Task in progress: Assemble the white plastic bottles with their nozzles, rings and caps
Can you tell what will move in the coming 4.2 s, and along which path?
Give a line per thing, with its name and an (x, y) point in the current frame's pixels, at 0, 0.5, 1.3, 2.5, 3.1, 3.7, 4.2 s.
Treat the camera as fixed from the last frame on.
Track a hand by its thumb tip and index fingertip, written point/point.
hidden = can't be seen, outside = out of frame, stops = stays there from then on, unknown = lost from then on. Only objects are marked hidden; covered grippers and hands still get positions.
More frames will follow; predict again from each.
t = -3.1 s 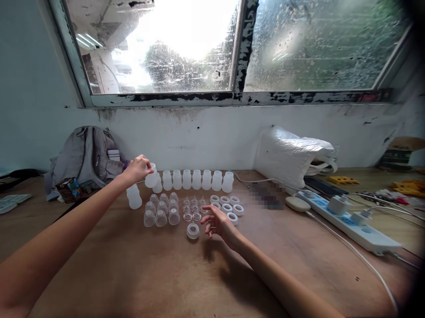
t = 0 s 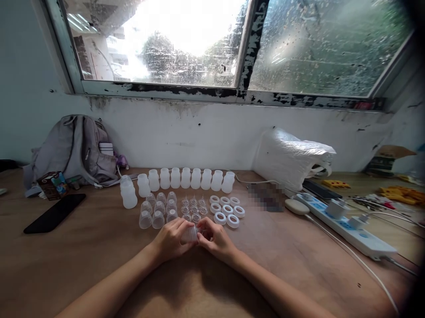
white plastic bottle: (129, 198) (129, 198) (129, 198) (129, 198) (129, 198) (127, 195) (185, 219)
white screw ring: (191, 234) (194, 235) (195, 238) (245, 219) (242, 220) (245, 223) (245, 223)
white screw ring: (127, 185) (127, 185) (127, 185) (127, 185) (127, 185) (126, 185) (197, 210)
clear dome cap: (126, 180) (126, 180) (126, 180) (126, 180) (126, 180) (126, 180) (202, 207)
clear silicone nozzle: (197, 232) (202, 234) (206, 217) stops
left hand: (195, 241)/(195, 229) (194, 244)/(193, 231) (198, 247)/(196, 232) (195, 239)/(197, 224) (183, 224)/(188, 216) (138, 190)/(116, 184) (187, 228)/(186, 210)
right hand: (199, 235)/(198, 230) (208, 237)/(201, 230) (209, 220)/(207, 214) (245, 222)/(242, 218) (235, 217)/(232, 213) (211, 213)/(206, 211) (219, 205)/(210, 206)

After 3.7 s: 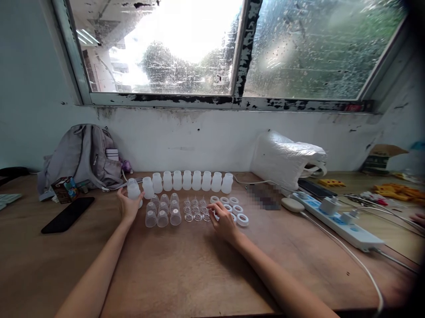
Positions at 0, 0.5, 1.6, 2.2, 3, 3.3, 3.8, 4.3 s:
white plastic bottle: (133, 196) (187, 215) (197, 232) (184, 228) (171, 210) (191, 210) (205, 207) (194, 221)
white screw ring: (133, 187) (198, 207) (206, 227) (193, 224) (176, 201) (203, 203) (216, 200) (206, 214)
clear dome cap: (132, 183) (202, 205) (212, 224) (225, 205) (182, 237) (182, 237) (158, 237) (152, 232)
clear silicone nozzle: hidden hidden hidden (199, 221) (179, 193) (209, 201) (221, 198) (212, 212)
left hand: (143, 192)/(123, 187) (190, 224)/(188, 208) (201, 240)/(199, 224) (186, 238)/(185, 226) (180, 213)/(173, 199) (200, 223)/(189, 195) (162, 232)/(162, 225) (198, 237)/(193, 210)
right hand: (211, 211)/(206, 209) (218, 203)/(210, 205) (214, 208)/(209, 224) (232, 194)/(223, 208) (192, 210)/(190, 204) (200, 209)/(199, 197) (214, 201)/(214, 198) (207, 212)/(204, 213)

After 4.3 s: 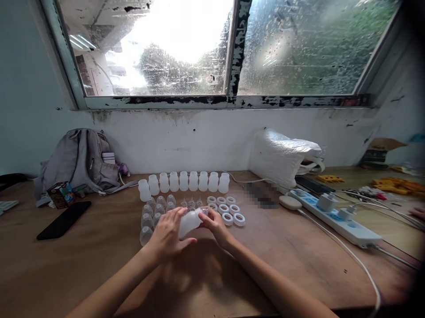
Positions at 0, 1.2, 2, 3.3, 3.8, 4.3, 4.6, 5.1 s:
white plastic bottle: (189, 223) (186, 240) (185, 243) (134, 195) stops
white screw ring: (201, 216) (196, 216) (199, 221) (199, 230) (197, 229) (193, 234) (190, 233) (174, 211)
clear silicone nozzle: (206, 213) (200, 207) (202, 213) (199, 224) (196, 224) (192, 230) (193, 228) (187, 228)
left hand: (193, 238)/(187, 212) (193, 234)/(197, 237) (195, 236)/(197, 242) (144, 198)/(128, 191) (180, 227)/(184, 222) (198, 240)/(194, 231) (193, 238)/(191, 228) (176, 214)/(176, 203)
right hand: (201, 213)/(199, 214) (201, 215)/(202, 209) (206, 209)/(204, 210) (196, 229)/(198, 223) (197, 223)/(198, 226) (194, 226)/(195, 231) (194, 226)/(193, 228) (190, 231)/(189, 224)

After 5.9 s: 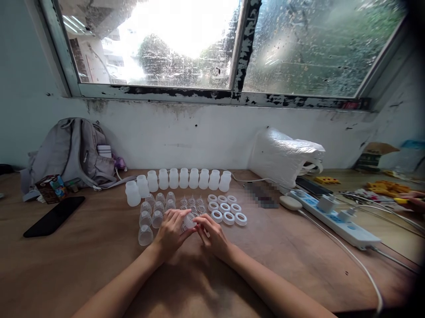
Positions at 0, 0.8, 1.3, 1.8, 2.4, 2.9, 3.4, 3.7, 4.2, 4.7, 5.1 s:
white screw ring: (240, 219) (240, 219) (240, 219) (240, 219) (240, 218) (237, 213) (193, 228) (208, 211) (189, 228) (189, 232) (194, 209)
white screw ring: (190, 221) (218, 229) (219, 232) (220, 234) (219, 231) (219, 231) (219, 231) (219, 231) (219, 231) (219, 231) hidden
clear silicone nozzle: (188, 227) (190, 226) (186, 229) (187, 230) (187, 228) (185, 230) (185, 225) (186, 226) (186, 227) (188, 232) (193, 212)
left hand: (193, 228)/(192, 212) (193, 230)/(197, 218) (189, 232)/(194, 221) (188, 231)/(191, 227) (189, 230)/(188, 221) (188, 230)/(190, 229) (187, 227)/(186, 224) (190, 230)/(187, 226) (192, 246)/(191, 214) (190, 231)/(190, 231) (191, 200)/(196, 202)
right hand: (199, 228)/(192, 222) (224, 233)/(218, 228) (228, 231)/(223, 227) (227, 232)/(222, 229) (237, 222)/(240, 211) (232, 218)/(236, 206) (193, 238)/(193, 221) (206, 220)/(210, 204) (192, 236)/(189, 221) (189, 243)/(188, 229) (197, 211)/(194, 204)

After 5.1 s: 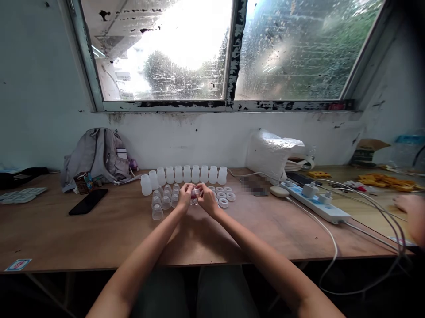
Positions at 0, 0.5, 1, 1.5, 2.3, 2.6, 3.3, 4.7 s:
clear silicone nozzle: (195, 194) (197, 191) hidden hidden (196, 190) (194, 190) (198, 197) (198, 185)
left hand: (192, 184)/(196, 187) (194, 183)/(200, 188) (196, 189)/(199, 185) (197, 194)/(199, 187) (195, 189)/(195, 183) (192, 186)/(193, 184) (196, 187)/(197, 188) (197, 186)/(201, 188)
right hand: (197, 193)/(195, 188) (198, 189)/(197, 188) (199, 189)/(199, 187) (200, 190)/(201, 187) (197, 188)/(196, 186) (201, 184)/(197, 183) (198, 184)/(198, 191) (219, 172)/(224, 172)

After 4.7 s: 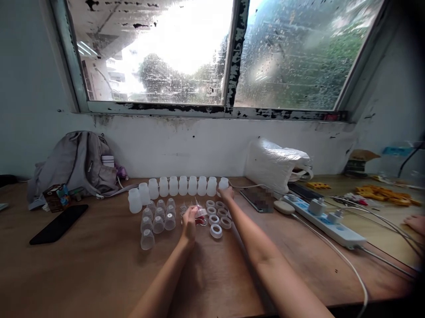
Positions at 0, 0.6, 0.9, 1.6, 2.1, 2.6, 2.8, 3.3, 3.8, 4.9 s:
white plastic bottle: (223, 185) (198, 216) (206, 213) (206, 218) (205, 219) (201, 222) (198, 228) (199, 225) (199, 233) (217, 207)
white screw ring: (200, 212) (182, 207) (187, 208) (186, 208) (189, 206) (186, 209) (185, 213) (188, 212) (189, 216) (205, 192)
clear dome cap: (147, 239) (147, 239) (147, 239) (147, 239) (147, 239) (147, 239) (147, 239) (147, 239) (147, 239) (177, 213)
clear silicone nozzle: (197, 205) (177, 205) (183, 207) hidden hidden hidden hidden hidden hidden (201, 185)
left hand: (196, 207)/(201, 208) (180, 202)/(182, 202) (186, 203)/(187, 205) (187, 202)/(189, 208) (186, 200)/(190, 196) (188, 199)/(181, 193) (187, 202)/(178, 196) (191, 202)/(184, 197) (196, 209)/(196, 202) (177, 215)/(174, 211)
right hand: (219, 184)/(225, 184) (199, 218)/(201, 206) (206, 216)/(206, 203) (204, 222)/(208, 207) (200, 222)/(206, 213) (198, 227)/(200, 218) (194, 233)/(198, 223) (196, 230)/(199, 216) (197, 246)/(195, 234) (221, 206)/(218, 202)

